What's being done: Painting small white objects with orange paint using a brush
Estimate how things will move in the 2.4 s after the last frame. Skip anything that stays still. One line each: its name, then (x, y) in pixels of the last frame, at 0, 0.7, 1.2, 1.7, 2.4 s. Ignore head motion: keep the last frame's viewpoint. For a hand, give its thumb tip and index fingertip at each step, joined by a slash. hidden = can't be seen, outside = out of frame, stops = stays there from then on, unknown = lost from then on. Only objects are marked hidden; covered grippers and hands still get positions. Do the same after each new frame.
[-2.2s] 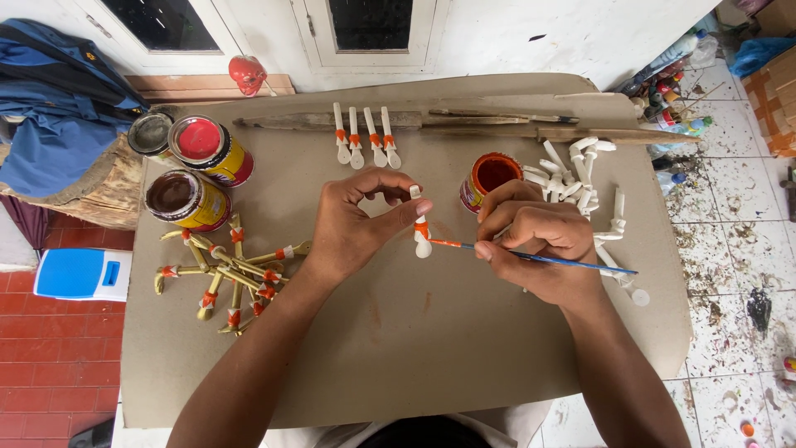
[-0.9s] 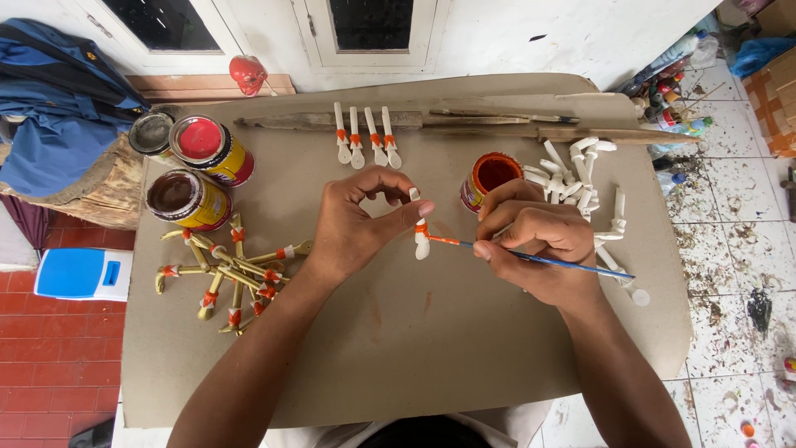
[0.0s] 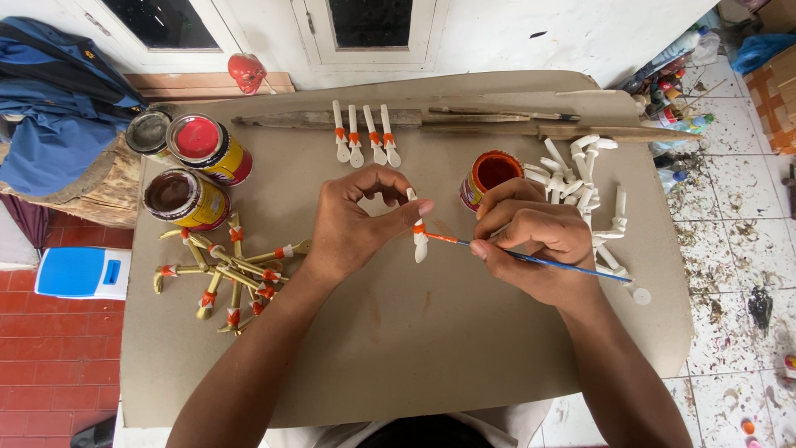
right hand: (474, 241)/(496, 258) (471, 245)/(495, 260) (472, 242)/(494, 259) (473, 243)/(493, 260) (473, 244)/(512, 253)

